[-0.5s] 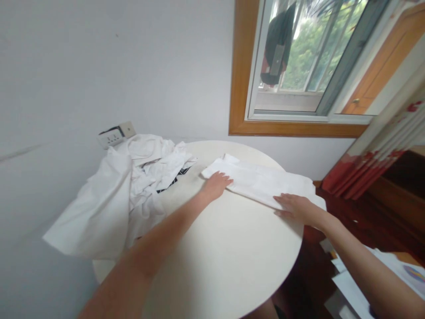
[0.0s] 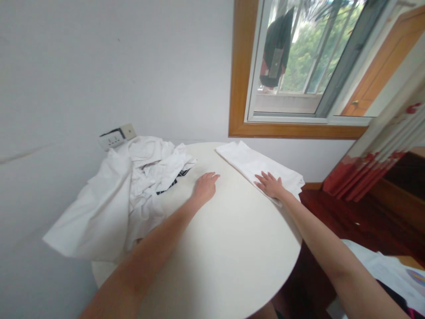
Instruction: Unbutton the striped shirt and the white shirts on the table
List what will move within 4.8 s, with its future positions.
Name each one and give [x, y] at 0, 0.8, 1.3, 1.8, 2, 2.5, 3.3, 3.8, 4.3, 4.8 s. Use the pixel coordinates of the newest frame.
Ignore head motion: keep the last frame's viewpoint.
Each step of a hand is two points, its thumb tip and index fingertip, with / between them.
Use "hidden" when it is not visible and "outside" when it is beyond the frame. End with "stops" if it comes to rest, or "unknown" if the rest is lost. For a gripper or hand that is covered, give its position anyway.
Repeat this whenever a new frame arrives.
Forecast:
white button-up shirt: [112, 197] [112, 197] [112, 197] [107, 210] [102, 198] [198, 226] [213, 216] [224, 212] [224, 214] [227, 214]
left hand: [212, 184]/[220, 177] [212, 190]/[220, 184] [157, 161]/[143, 143] [121, 166]/[116, 156] [107, 148]/[106, 138] [209, 192]/[208, 182] [202, 198]/[203, 192] [188, 205]/[186, 205] [178, 190]/[177, 188] [177, 189]/[173, 189]
right hand: [256, 183]/[256, 176] [254, 176]/[254, 170] [228, 184]/[224, 181] [223, 194]/[219, 191] [224, 193]/[220, 191] [239, 173]/[231, 179] [244, 173]/[242, 169] [266, 162]/[268, 159] [246, 175]/[245, 168] [251, 178]/[256, 168]

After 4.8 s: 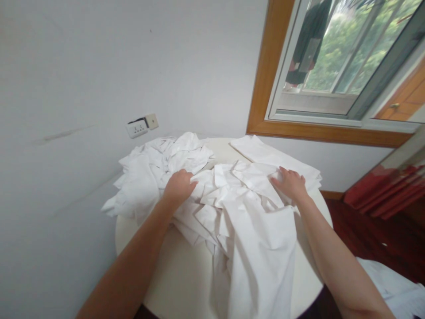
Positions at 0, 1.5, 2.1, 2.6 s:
white button-up shirt: [251, 213] [241, 206] stops
left hand: [197, 180]/[192, 180] [231, 196]/[233, 196] stops
right hand: [273, 178]/[279, 168] [327, 167]/[327, 159] [303, 172]/[302, 172] [277, 174]/[275, 169]

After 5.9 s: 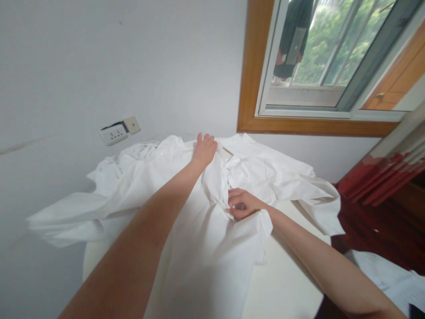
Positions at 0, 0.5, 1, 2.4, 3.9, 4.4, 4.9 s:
white button-up shirt: [216, 211] [220, 208] [221, 213] [229, 206] [233, 212] [221, 211] [222, 215]
left hand: [214, 146]/[214, 147] [202, 164]/[206, 158] [197, 158]/[195, 160] [221, 188]/[222, 184] [210, 253]/[205, 220] [155, 218]/[166, 194] [219, 274]/[237, 265]
right hand: [224, 215]/[233, 215] [248, 187]/[249, 178] [257, 174]/[257, 175] [262, 177]/[259, 179] [272, 187]/[270, 189] [296, 169]/[294, 170] [288, 207]/[286, 209]

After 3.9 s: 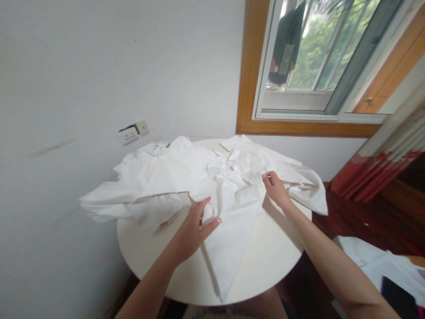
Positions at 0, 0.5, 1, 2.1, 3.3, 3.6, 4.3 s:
white button-up shirt: [232, 195] [224, 193] [224, 196] [224, 190] [239, 204] [228, 214] [231, 216]
left hand: [216, 220]/[211, 199] [175, 195]/[182, 178] [223, 234]/[236, 227] [217, 219]/[224, 217] [231, 248]/[227, 237] [216, 284]/[226, 260] [230, 189]/[227, 183]
right hand: [264, 176]/[263, 179] [282, 161]/[281, 162] [275, 190]/[275, 192] [252, 206]/[239, 201] [276, 157]/[267, 158] [249, 237]/[238, 238] [252, 183]/[256, 177]

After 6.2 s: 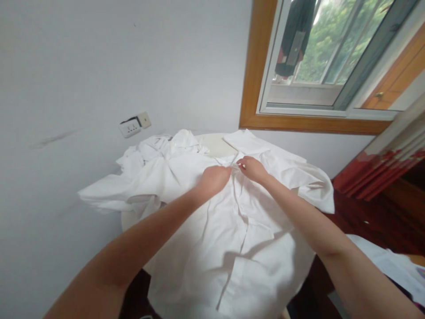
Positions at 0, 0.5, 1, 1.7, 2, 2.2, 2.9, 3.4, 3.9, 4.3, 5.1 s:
white button-up shirt: [232, 217] [229, 212] [229, 213] [228, 212] [229, 212] [229, 212] [229, 214] [229, 215] [230, 215] [221, 212] [223, 214]
left hand: [227, 176]/[225, 178] [213, 159]/[212, 158] unknown
right hand: [241, 167]/[237, 165] [239, 167]/[234, 164] [237, 168]/[232, 161] [235, 165]/[232, 163] [234, 159]/[231, 157] [233, 164]/[229, 159] [238, 166]/[238, 161] [247, 163]/[253, 158] [245, 165]/[253, 159] [237, 166]/[234, 158] [230, 172]/[227, 166]

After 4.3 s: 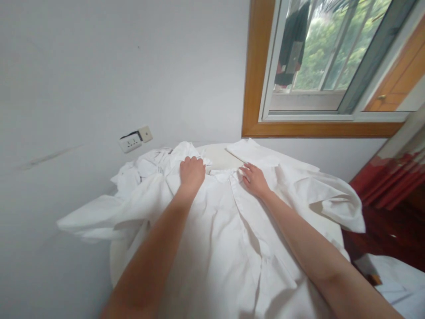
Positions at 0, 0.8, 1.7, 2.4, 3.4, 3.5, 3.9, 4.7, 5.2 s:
left hand: [205, 165]/[202, 166] [209, 177]/[213, 176] [228, 178]/[229, 175] [225, 180]/[228, 178] [231, 179]/[229, 179] [230, 178]/[230, 179] [228, 177]/[229, 180] stops
right hand: [244, 178]/[240, 170] [236, 186]/[232, 179] [236, 183]/[235, 177] [233, 181]/[235, 180] [236, 179]/[237, 182] [236, 177]/[237, 179] [233, 177]/[236, 180] [232, 181]/[232, 180] [230, 179]/[231, 179]

